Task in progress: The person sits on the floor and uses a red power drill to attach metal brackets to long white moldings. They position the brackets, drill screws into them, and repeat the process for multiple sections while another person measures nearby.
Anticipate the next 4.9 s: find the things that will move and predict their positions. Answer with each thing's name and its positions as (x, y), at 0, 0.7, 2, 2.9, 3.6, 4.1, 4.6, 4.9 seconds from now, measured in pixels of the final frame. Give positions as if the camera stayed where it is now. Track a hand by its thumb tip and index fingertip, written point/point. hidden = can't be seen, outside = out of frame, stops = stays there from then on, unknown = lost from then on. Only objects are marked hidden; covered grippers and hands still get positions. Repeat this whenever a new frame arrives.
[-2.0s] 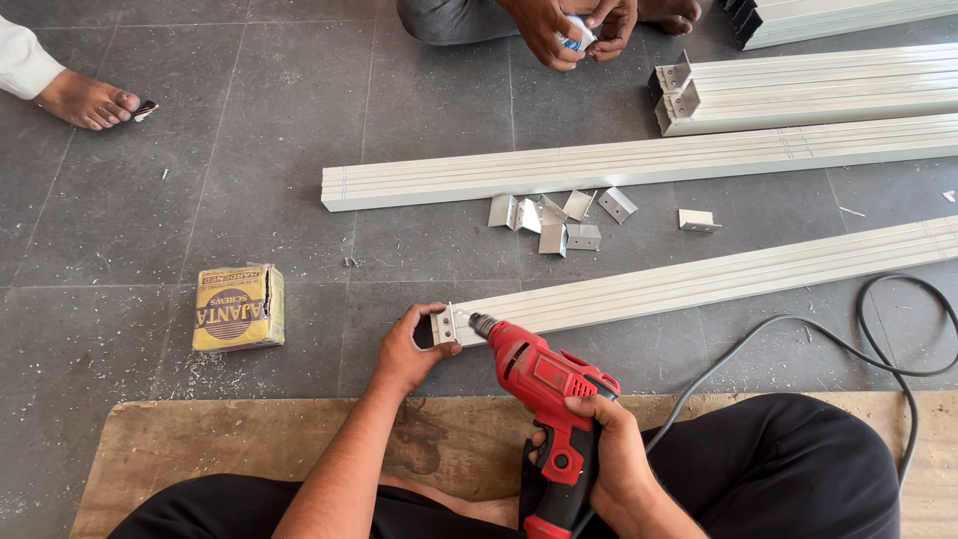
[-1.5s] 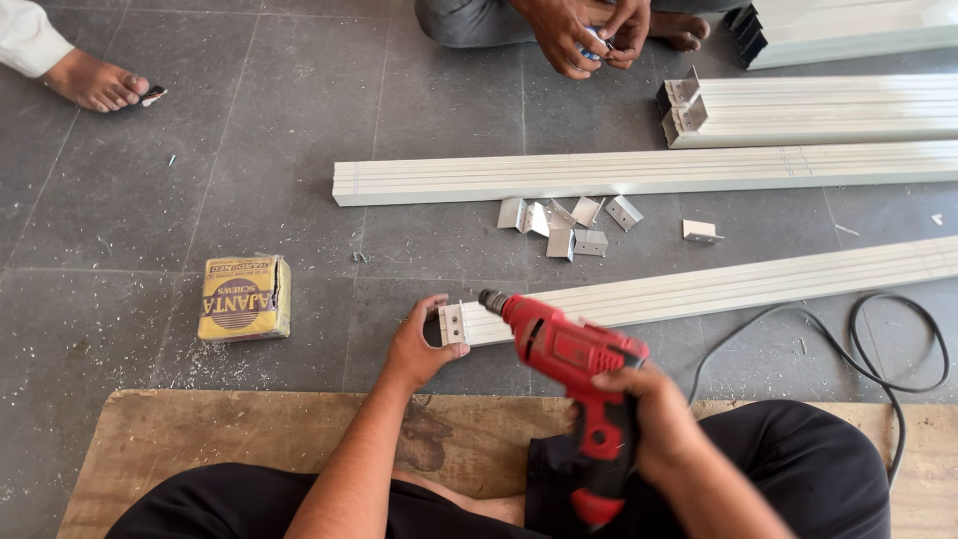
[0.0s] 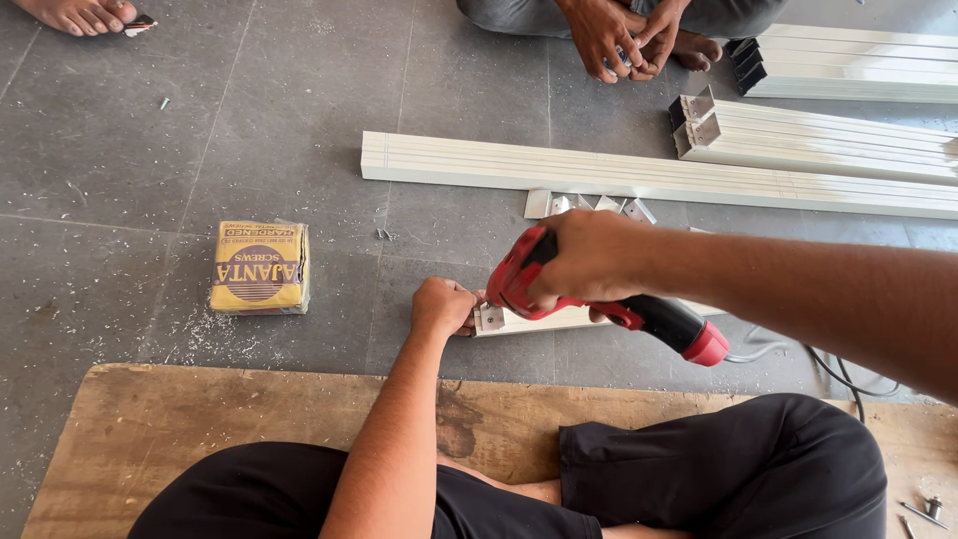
red power drill: (576, 292) (589, 294) (542, 292) (706, 369) (664, 368) stops
long white molding: (659, 307) (659, 307) (659, 307) (659, 307) (711, 297) (664, 296) stops
yellow screw box: (260, 266) (260, 266) (260, 266) (260, 266) (260, 266) (276, 262) (322, 274) (345, 281)
left hand: (483, 291)/(473, 303) (481, 292)/(472, 306) (466, 296)/(467, 301) (469, 293)/(469, 298) (451, 286)/(423, 302) (290, 324)/(268, 208) (327, 322)/(316, 231) (331, 335)/(342, 230)
right hand: (542, 303)/(544, 271) (549, 310)/(542, 259) (566, 325)/(534, 265) (708, 345)/(691, 363) (642, 305)/(663, 304) (444, 322)/(438, 303) (368, 289)/(370, 265) (388, 284)/(377, 256)

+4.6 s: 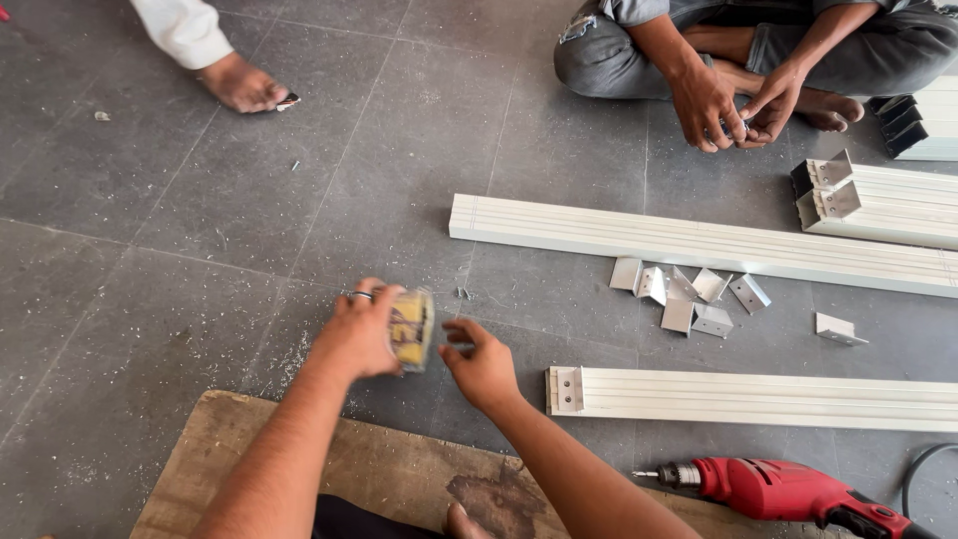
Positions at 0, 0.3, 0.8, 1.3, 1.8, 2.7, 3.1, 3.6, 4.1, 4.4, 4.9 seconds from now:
long white molding: (751, 400) (751, 400) (751, 400) (751, 400) (751, 400) (751, 400) (751, 400) (751, 400) (751, 400) (823, 404) (635, 370)
yellow screw box: (401, 331) (422, 340) (460, 339) (467, 332) (418, 332) (411, 285) (405, 286) (427, 259) stops
left hand: (400, 380)/(401, 288) (402, 394)/(424, 290) (427, 366)/(463, 297) (443, 354)/(482, 290) (392, 379)/(420, 284) (429, 312)/(382, 249) (412, 324)/(358, 304) (440, 317)/(404, 294) (455, 329)/(448, 334) (405, 312)/(386, 300) (423, 347)/(412, 307)
right hand: (442, 350)/(447, 326) (463, 347)/(456, 316) (477, 349)/(483, 326) (486, 349)/(494, 320) (485, 341)/(495, 308) (513, 400)/(496, 377) (473, 346)/(460, 332) (487, 343)/(490, 340) (699, 441)/(685, 370) (669, 416)/(662, 356) (485, 454)/(472, 403)

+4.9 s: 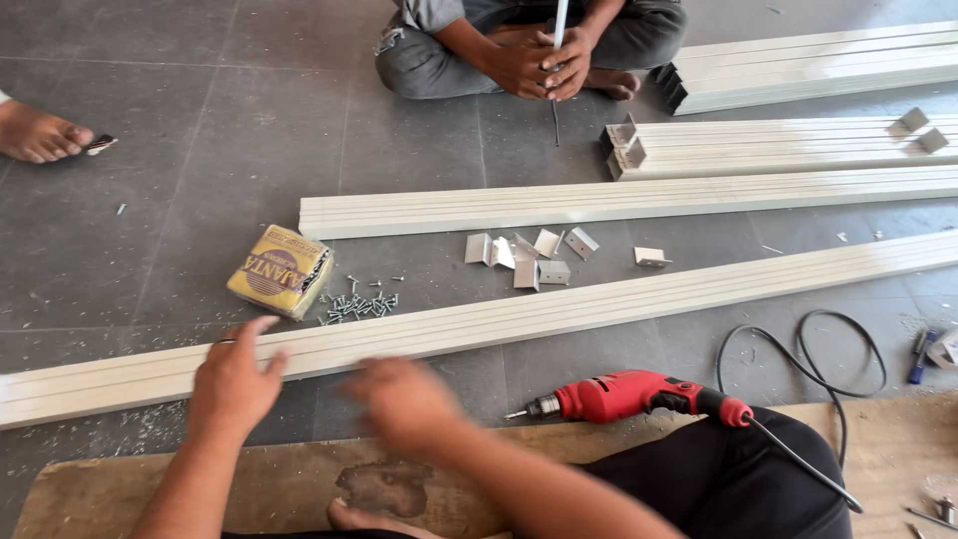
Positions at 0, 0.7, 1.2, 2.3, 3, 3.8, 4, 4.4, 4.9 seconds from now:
long white molding: (486, 322) (433, 356) (468, 356) stops
metal angle bracket: (554, 273) (554, 273) (554, 273) (556, 295) (480, 345) (489, 359) (482, 358) (487, 350) (491, 329)
left hand: (290, 351)/(271, 316) (305, 390)/(313, 357) (381, 389)/(354, 334) (541, 312)/(527, 279) (485, 362)/(463, 321) (495, 366)/(469, 354) (486, 364)/(462, 353) (464, 346)/(476, 351) (486, 326)/(498, 338)
right hand: (367, 431)/(348, 390) (517, 367)/(516, 315) (557, 290)/(556, 256) (574, 287)/(570, 278) (497, 341)/(491, 331) (514, 354)/(507, 359) (522, 362)/(512, 362) (497, 394)/(507, 339) (491, 346)/(491, 323)

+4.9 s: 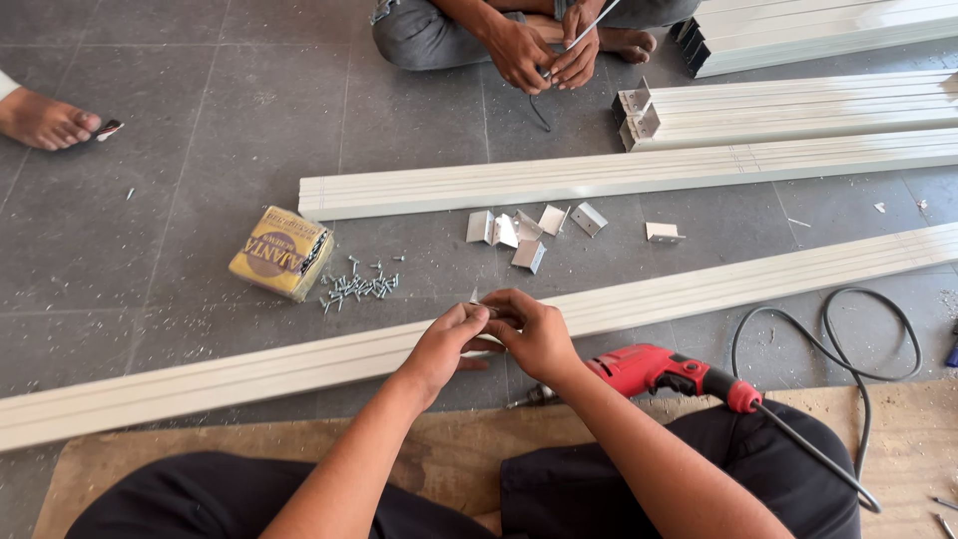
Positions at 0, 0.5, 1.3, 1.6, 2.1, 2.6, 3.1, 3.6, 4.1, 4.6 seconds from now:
metal angle bracket: (486, 310) (568, 246) (518, 303) (515, 327) (510, 333) (504, 342) (505, 340) (500, 343) (501, 335) (503, 335)
left hand: (480, 306)/(495, 319) (436, 293)/(418, 281) (487, 314)/(489, 300) (497, 335)/(497, 318) (493, 354)/(481, 331) (474, 335)/(476, 331) (474, 334)/(476, 328) (469, 343)/(467, 334) (472, 332)/(466, 326) (473, 327)/(480, 322)
right hand: (488, 326)/(488, 303) (592, 249)/(583, 247) (533, 318)/(526, 308) (531, 338)/(519, 331) (522, 348)/(513, 340) (513, 351)/(502, 345) (515, 345)/(503, 339) (511, 348)/(499, 342) (515, 337)/(501, 331) (517, 337)/(499, 330)

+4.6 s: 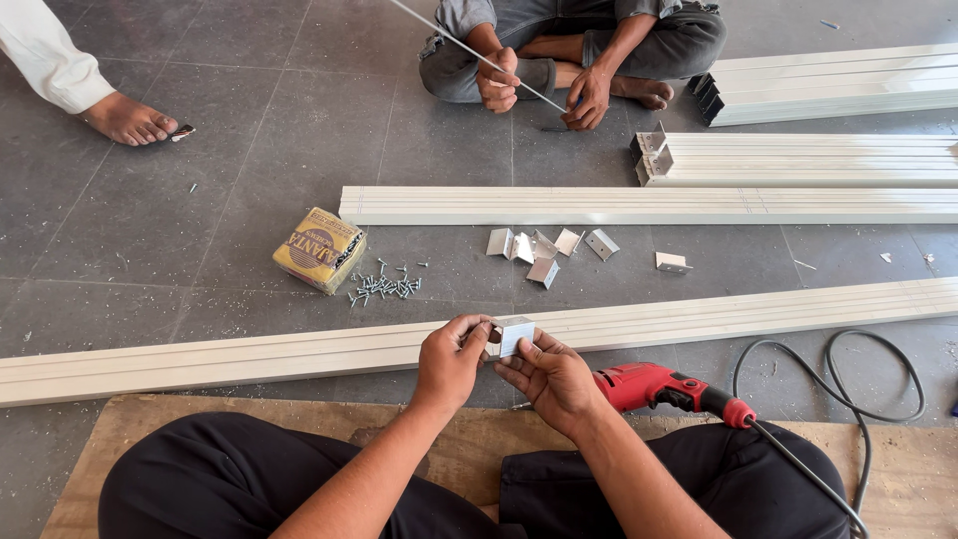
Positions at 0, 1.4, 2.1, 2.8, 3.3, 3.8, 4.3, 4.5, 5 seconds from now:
metal angle bracket: (513, 337) (513, 338) (517, 347) (506, 336) (505, 351) (488, 365) (492, 372) (493, 373) (463, 312)
left hand: (487, 327)/(493, 324) (486, 326)/(490, 325) (493, 336)/(500, 337) (500, 347)/(503, 344) (493, 343)/(500, 345) (482, 343)/(495, 351) (491, 349)/(499, 361) (493, 346)/(503, 363) (439, 304)/(453, 309)
right hand: (527, 340)/(510, 332) (525, 341)/(512, 334) (524, 350)/(513, 341) (516, 355)/(513, 345) (511, 375)/(508, 351) (507, 370)/(508, 354) (501, 378)/(509, 365) (501, 378)/(513, 371) (453, 342)/(482, 308)

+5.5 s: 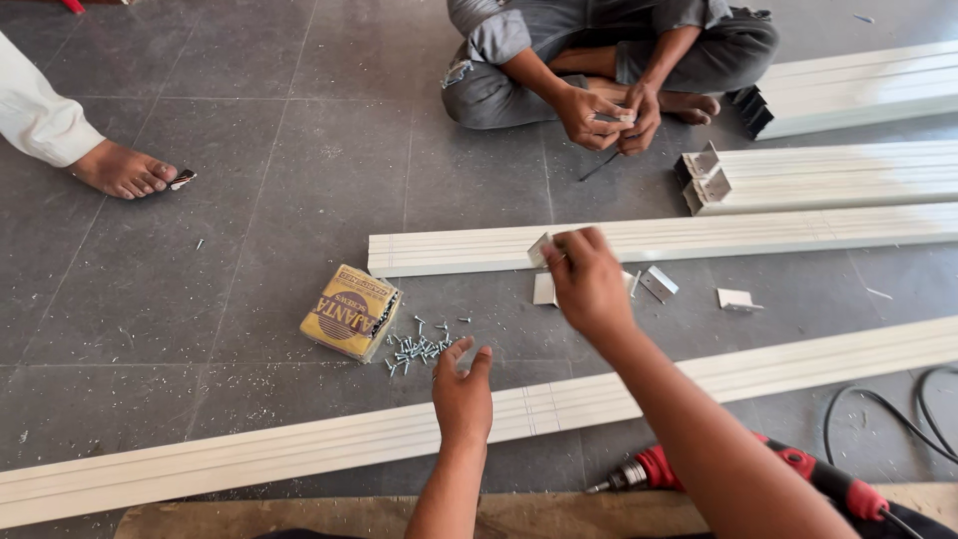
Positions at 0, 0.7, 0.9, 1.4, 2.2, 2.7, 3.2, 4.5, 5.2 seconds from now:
metal angle bracket: (542, 250) (524, 314) (529, 315) (594, 428) (603, 437) (596, 423) (593, 422) (654, 376) (556, 410)
left hand: (488, 349)/(470, 341) (489, 348)/(472, 339) (504, 360)/(491, 343) (585, 443)/(575, 418) (578, 429)/(574, 422) (572, 420)/(572, 423) (563, 424)/(568, 419) (468, 369)/(474, 371) (538, 422)/(531, 399)
right hand: (552, 259)/(556, 259) (526, 313)/(524, 304) (530, 320)/(539, 306) (604, 426)/(583, 426) (618, 436)/(590, 438) (609, 425)/(588, 420) (608, 422)/(588, 428) (674, 371)/(663, 377) (576, 427)/(555, 404)

